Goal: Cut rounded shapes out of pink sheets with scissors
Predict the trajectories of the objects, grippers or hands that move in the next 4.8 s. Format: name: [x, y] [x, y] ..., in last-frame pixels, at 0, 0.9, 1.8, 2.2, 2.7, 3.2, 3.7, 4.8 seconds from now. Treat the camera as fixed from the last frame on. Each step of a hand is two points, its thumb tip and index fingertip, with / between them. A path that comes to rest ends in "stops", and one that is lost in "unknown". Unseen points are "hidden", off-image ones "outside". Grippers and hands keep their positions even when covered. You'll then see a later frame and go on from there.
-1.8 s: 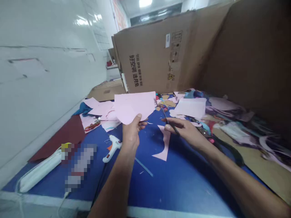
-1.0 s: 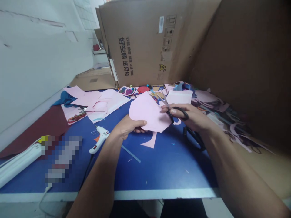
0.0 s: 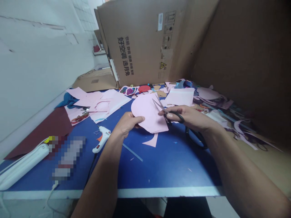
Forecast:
pink sheet with a rounded edge: [148, 113] [145, 107] [116, 97] [123, 97] [128, 98] [131, 100] [130, 100] [124, 98]
small black-handled scissors: [165, 113] [167, 109] [148, 121] [149, 118] [151, 114] [153, 112] [152, 114] [148, 117]
left hand: [145, 119]/[146, 119] [147, 118]/[145, 121] [125, 104]/[125, 106] [133, 105]/[133, 107] [137, 106]/[138, 109] [140, 108]/[140, 110] [140, 108]/[139, 110] [135, 105]/[134, 108]
right hand: [165, 116]/[159, 114] [167, 112]/[160, 108] [145, 129]/[142, 122] [146, 123]/[145, 118] [147, 118]/[146, 115] [149, 115]/[148, 115] [148, 116]/[147, 115] [147, 121]/[143, 118]

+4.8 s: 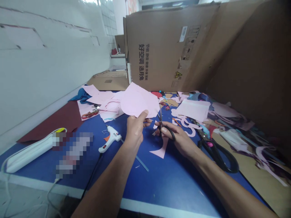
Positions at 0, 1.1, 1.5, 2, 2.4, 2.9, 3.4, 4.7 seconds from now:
pink sheet with a rounded edge: [139, 102] [141, 103] [144, 104] [145, 103] [145, 104] [142, 103] [139, 101] [140, 99]
small black-handled scissors: [161, 124] [170, 118] [174, 118] [172, 117] [174, 118] [172, 117] [163, 121] [161, 126]
left hand: [149, 110]/[147, 113] [150, 112]/[149, 113] [152, 113]/[151, 114] [154, 113]/[151, 115] [154, 113]/[151, 115] [153, 112]/[150, 113] [149, 110]/[148, 112] [149, 110]/[149, 113]
right hand: [160, 129]/[155, 124] [170, 120]/[163, 118] [172, 120]/[169, 116] [171, 119]/[166, 116] [171, 122]/[166, 117] [169, 119]/[164, 115] [160, 132]/[157, 122] [163, 133]/[157, 125]

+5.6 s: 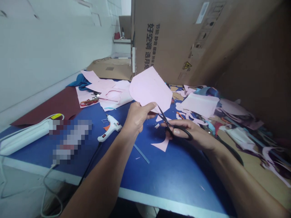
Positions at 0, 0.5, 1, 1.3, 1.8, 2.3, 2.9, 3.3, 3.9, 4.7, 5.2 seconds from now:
pink sheet with a rounded edge: [151, 90] [143, 89] [144, 89] [148, 91] [148, 92] [145, 89] [147, 88] [147, 89] [148, 88] stops
small black-handled scissors: [166, 122] [168, 121] [176, 113] [177, 111] [179, 110] [171, 112] [169, 116] [168, 116] stops
left hand: [158, 103]/[156, 101] [152, 100]/[149, 98] [154, 100]/[152, 100] [160, 102]/[157, 103] [160, 103]/[156, 104] [155, 100]/[152, 102] [158, 99]/[156, 102] [157, 102]/[157, 102] stops
right hand: [171, 131]/[161, 125] [170, 130]/[162, 124] [176, 117]/[168, 113] [176, 117]/[169, 107] [177, 115]/[170, 104] [170, 118]/[163, 109] [169, 123]/[161, 115] [171, 123]/[161, 116] [170, 125]/[161, 117] [168, 126]/[160, 116] [168, 127]/[160, 116]

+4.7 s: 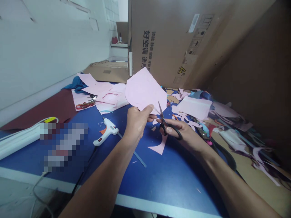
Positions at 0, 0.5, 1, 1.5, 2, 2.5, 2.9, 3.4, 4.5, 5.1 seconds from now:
pink sheet with a rounded edge: [145, 91] [146, 91] [146, 92] [146, 91] [146, 91] [146, 92] [144, 94] [142, 97] [140, 105] [139, 105]
left hand: [153, 106]/[153, 107] [153, 106]/[154, 108] [154, 106]/[154, 107] [154, 106]/[154, 107] [154, 106]/[154, 107] [153, 106]/[154, 107] [154, 106]/[153, 107] [152, 106]/[151, 109] [150, 110]/[149, 111] [150, 110]/[150, 111]
right hand: [164, 129]/[156, 119] [164, 130]/[157, 119] [163, 130]/[156, 119] [163, 130]/[157, 120] [163, 131]/[157, 120] [162, 130]/[157, 121] [162, 129]/[157, 120] [162, 128]/[157, 118] [158, 124]/[155, 117] [157, 125]/[155, 116]

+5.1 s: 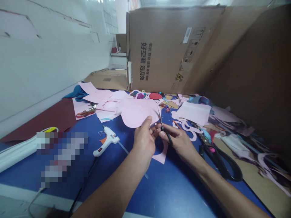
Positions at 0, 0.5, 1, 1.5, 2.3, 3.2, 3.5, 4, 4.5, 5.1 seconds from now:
pink sheet with a rounded edge: [140, 113] [141, 112] [142, 112] [141, 112] [141, 110] [142, 109] stops

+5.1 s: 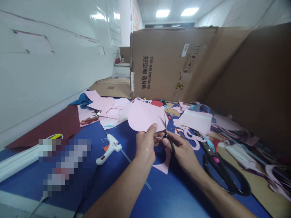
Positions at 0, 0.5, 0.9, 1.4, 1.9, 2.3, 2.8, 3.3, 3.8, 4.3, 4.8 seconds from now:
pink sheet with a rounded edge: [146, 116] [147, 114] [146, 113] [144, 112] [145, 110] [145, 110] [145, 111] [146, 111] [147, 111] [146, 111] [151, 105]
left hand: [158, 124]/[156, 127] [157, 123]/[156, 125] [158, 121]/[156, 123] [159, 120]/[153, 123] [161, 120]/[152, 122] [161, 120]/[153, 123] [160, 120]/[152, 122] [160, 120]/[155, 123] [159, 121]/[156, 123] [159, 121]/[155, 123] [164, 116]/[158, 118]
right hand: [161, 140]/[160, 131] [161, 140]/[160, 130] [162, 139]/[159, 130] [160, 139]/[156, 129] [160, 138]/[154, 129] [160, 139]/[155, 128] [161, 139]/[156, 129] [163, 138]/[157, 129] [163, 139]/[158, 128] [163, 140]/[157, 128] [168, 135]/[160, 124]

